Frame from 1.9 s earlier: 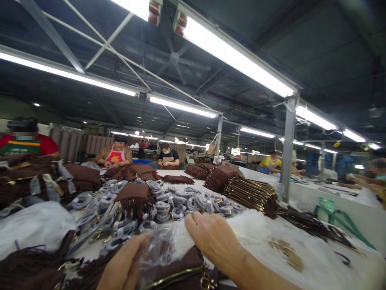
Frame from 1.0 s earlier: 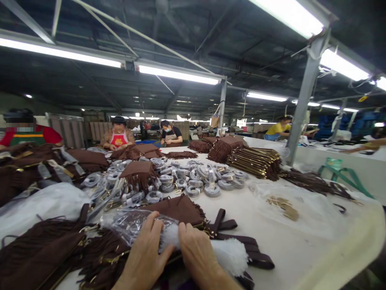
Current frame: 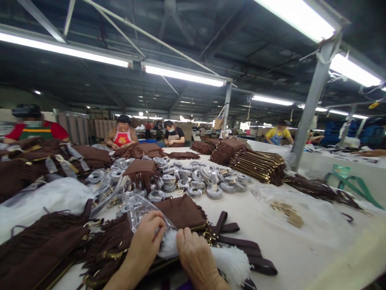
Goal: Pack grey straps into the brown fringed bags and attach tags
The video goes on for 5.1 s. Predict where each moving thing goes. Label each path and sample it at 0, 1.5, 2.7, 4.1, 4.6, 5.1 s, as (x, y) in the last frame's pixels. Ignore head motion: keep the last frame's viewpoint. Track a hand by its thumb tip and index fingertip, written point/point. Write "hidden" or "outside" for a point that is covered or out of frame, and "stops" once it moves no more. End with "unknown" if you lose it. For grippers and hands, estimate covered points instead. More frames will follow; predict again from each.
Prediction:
clear plastic bag of white tag fasteners: (170, 242) (167, 245) (177, 219) (193, 215) (182, 214) (175, 195)
left hand: (162, 227)/(164, 233) (157, 229)/(159, 236) (172, 213)/(169, 223) (193, 190)/(192, 196) (182, 188)/(186, 194) (159, 179)/(164, 175)
right hand: (187, 241)/(180, 235) (178, 244)/(171, 234) (192, 226)/(184, 219) (198, 218)/(196, 208) unknown

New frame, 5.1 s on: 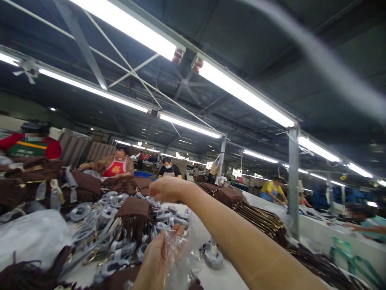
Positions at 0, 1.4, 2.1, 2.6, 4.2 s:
clear plastic bag of white tag fasteners: (183, 254) (180, 246) outside outside hidden
stack of brown fringed bags: (24, 278) (24, 278) (24, 278) (24, 278) outside
left hand: (167, 229)/(173, 225) (181, 228)/(181, 219) outside outside/(28, 289) unknown
right hand: (152, 193)/(151, 191) (192, 215)/(188, 228) (165, 282)/(161, 235) outside outside

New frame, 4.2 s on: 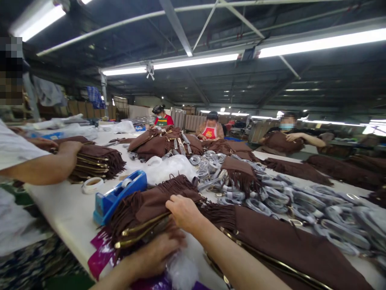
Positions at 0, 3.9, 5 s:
stack of brown fringed bags: (154, 209) (207, 200) (207, 200)
left hand: (172, 256)/(188, 247) (355, 238)/(364, 254) outside
right hand: (171, 212)/(170, 211) outside unknown

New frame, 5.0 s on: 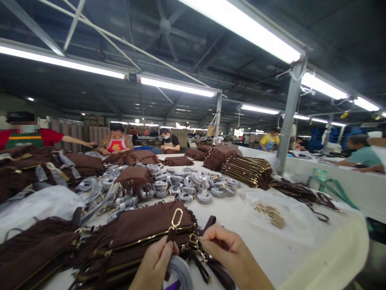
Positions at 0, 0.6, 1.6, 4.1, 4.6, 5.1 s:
coiled grey strap with gold clasps: (177, 272) outside (168, 280) stops
brown fringed bag with gold zipper: (148, 223) (148, 223) (148, 208) (146, 210) (140, 213) (139, 215)
left hand: (176, 240)/(177, 256) (151, 257)/(153, 262) (142, 202)/(136, 211) unknown
right hand: (199, 240)/(204, 249) (184, 276)/(182, 281) (173, 229)/(172, 234) (181, 214)/(179, 218) (179, 217)/(177, 218) (177, 215)/(176, 218)

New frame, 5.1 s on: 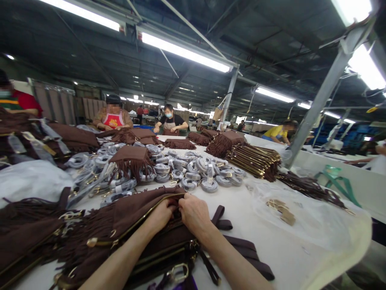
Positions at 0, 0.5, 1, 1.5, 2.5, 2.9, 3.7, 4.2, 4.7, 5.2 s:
coiled grey strap with gold clasps: (169, 283) (169, 283) outside (155, 235) (144, 229) (161, 239) (175, 228) (176, 236) (170, 236) (168, 238)
brown fringed bag with gold zipper: (139, 214) (135, 214) (147, 214) (138, 215) (144, 209) (143, 215) (152, 206) (153, 207) (149, 209) (148, 210)
left hand: (177, 207)/(183, 206) (172, 207)/(176, 210) (163, 280)/(168, 285) (163, 200)/(165, 203) (176, 206)/(184, 206) (180, 200)/(178, 208) (194, 199)/(191, 196) (193, 200)/(193, 207) (193, 200)/(192, 209) (193, 201)/(192, 210)
right hand: (182, 205)/(181, 209) (179, 206)/(175, 210) (182, 209)/(179, 214) (182, 209)/(179, 212) (181, 208)/(177, 210) (182, 210)/(187, 211) (205, 199)/(200, 199) (200, 200)/(199, 202) (199, 201)/(193, 208) (197, 202)/(193, 210)

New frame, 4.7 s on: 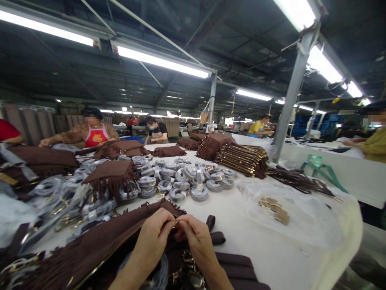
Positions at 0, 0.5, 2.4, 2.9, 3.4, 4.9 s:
brown fringed bag with gold zipper: (118, 242) (118, 243) (126, 241) (131, 230) (128, 235) (156, 213)
left hand: (173, 219)/(173, 232) (173, 221)/(173, 233) outside unknown
right hand: (180, 220)/(175, 229) (179, 221)/(175, 232) outside outside/(71, 288) (190, 237)/(186, 232) (286, 216)/(280, 219)

